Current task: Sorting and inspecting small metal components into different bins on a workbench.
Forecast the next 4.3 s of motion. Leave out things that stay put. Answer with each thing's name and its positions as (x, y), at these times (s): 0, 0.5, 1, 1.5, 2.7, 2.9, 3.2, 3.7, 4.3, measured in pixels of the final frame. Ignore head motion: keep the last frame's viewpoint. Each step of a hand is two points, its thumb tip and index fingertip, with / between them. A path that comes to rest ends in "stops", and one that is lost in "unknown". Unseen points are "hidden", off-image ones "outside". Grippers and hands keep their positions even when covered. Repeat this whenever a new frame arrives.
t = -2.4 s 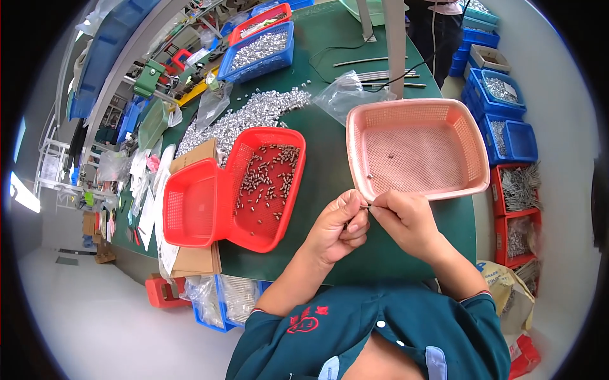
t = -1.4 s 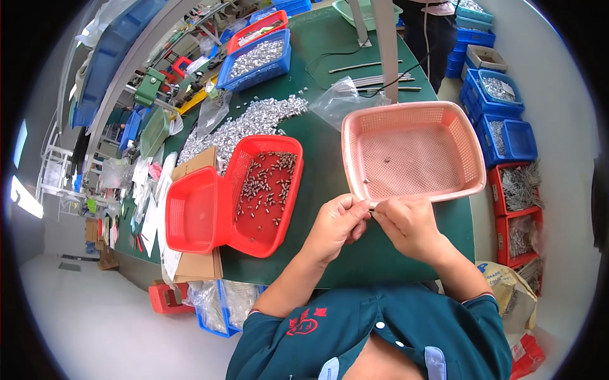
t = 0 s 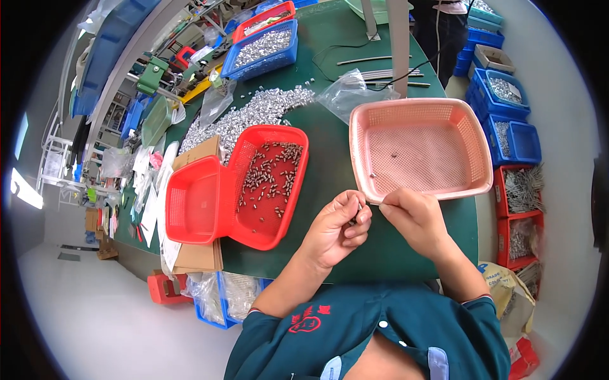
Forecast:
thin metal gauge pin: (375, 204) (376, 209) (377, 210) (376, 212) (368, 212) (370, 213) (378, 208) (371, 215) (367, 214)
handful of small metal sleeves: (354, 219) (359, 222) (361, 223) hidden (357, 215) (365, 214) (374, 207) (351, 209) (325, 211)
left hand: (350, 198)/(361, 201) (359, 195)/(365, 204) (362, 196)/(368, 202) (369, 201)/(368, 217) (352, 203)/(355, 209) (360, 204)/(358, 210) (365, 201)/(366, 205) (358, 203)/(360, 214) (316, 195)/(332, 194)
right hand: (387, 207)/(391, 206) (386, 211)/(390, 210) (389, 213)/(394, 214) (386, 215)/(393, 218) (377, 215)/(381, 213) (381, 217)/(385, 216) (385, 213)/(390, 213) (384, 215)/(390, 215) (377, 217)/(383, 217)

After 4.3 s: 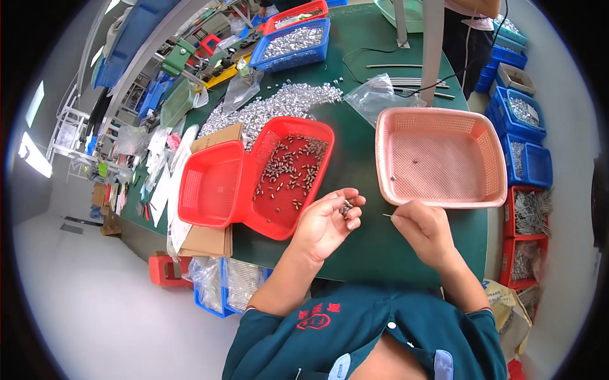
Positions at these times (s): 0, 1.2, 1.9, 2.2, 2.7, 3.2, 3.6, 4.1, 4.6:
handful of small metal sleeves: (345, 208) (385, 216) (371, 215) (365, 215) (355, 215) (384, 218) (379, 223) (366, 222) (352, 221)
left hand: (338, 191)/(353, 192) (380, 213)/(386, 213) (372, 213)/(370, 210) (282, 172)/(292, 170) (358, 196)/(368, 198) (382, 206)/(384, 212) (383, 210)/(384, 213) (288, 168)/(299, 173) (352, 200)/(359, 200)

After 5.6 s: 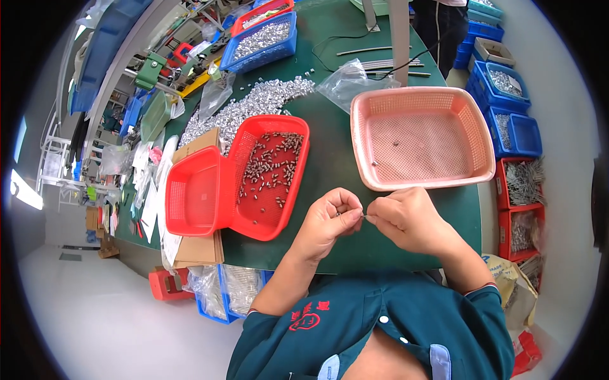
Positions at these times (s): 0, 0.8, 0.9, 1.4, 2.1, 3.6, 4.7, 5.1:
thin metal gauge pin: (365, 216) (364, 209) (365, 208) (364, 205) (369, 212) (357, 205) (364, 205) (370, 207)
handful of small metal sleeves: (343, 211) (308, 204) (319, 211) (343, 212) (365, 211) (348, 202) hidden hidden
left hand: (358, 208)/(355, 205) (308, 192)/(310, 178) (318, 190)/(325, 183) (340, 189)/(352, 197) (363, 203)/(363, 203) (338, 179)/(353, 199) (355, 197)/(358, 207) (347, 205)/(349, 210)
right hand: (375, 217)/(379, 215) (374, 210)/(378, 212) (375, 209)/(378, 209) (375, 208)/(379, 207) (381, 213)/(384, 213) (369, 207)/(371, 206) (372, 205)/(377, 205) (377, 210)/(381, 211)

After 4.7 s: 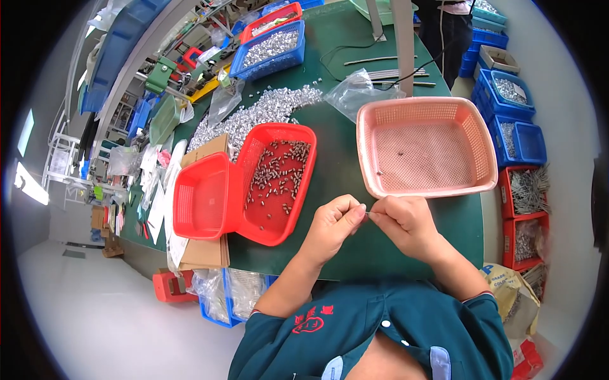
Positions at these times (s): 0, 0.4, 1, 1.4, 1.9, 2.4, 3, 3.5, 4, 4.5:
thin metal gauge pin: (367, 213) (373, 215) (366, 222) (360, 219) (364, 215) (376, 207) (391, 197) (439, 210) (393, 246) (430, 234)
left hand: (359, 205)/(361, 215) (351, 212)/(353, 217) (334, 206)/(340, 182) (347, 203)/(353, 185) (359, 206)/(361, 190) (355, 217)/(356, 226) (379, 197)/(382, 203) (366, 169)/(365, 154) (380, 237)/(379, 234) (366, 216)/(364, 213)
right hand: (375, 213)/(380, 213) (380, 217)/(384, 218) (374, 225)/(378, 225) (371, 222)/(374, 222) (367, 220)/(371, 222) (365, 225)/(370, 221) (404, 189)/(403, 194) (450, 207)/(450, 212) (399, 242)/(405, 240) (399, 241)/(405, 239)

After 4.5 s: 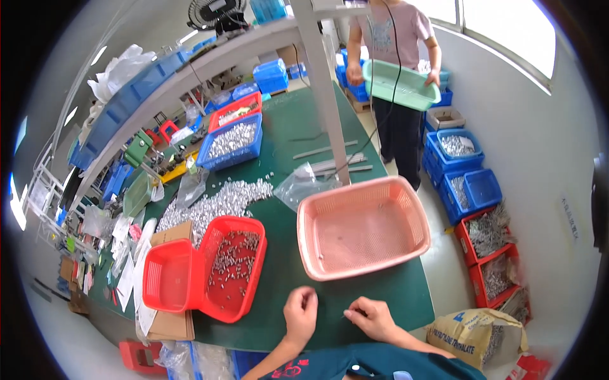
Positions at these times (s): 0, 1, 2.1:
thin metal gauge pin: (377, 304) (442, 265) (394, 264)
pink plastic basket: (362, 228) (385, 239) (345, 243)
small bunch of metal sleeves: hidden (310, 229) (304, 271)
left hand: (315, 295)/(314, 293) (327, 248)/(319, 237) (297, 267)/(304, 259)
right hand: (348, 314)/(354, 312) (454, 264)/(452, 263) (405, 259)/(408, 259)

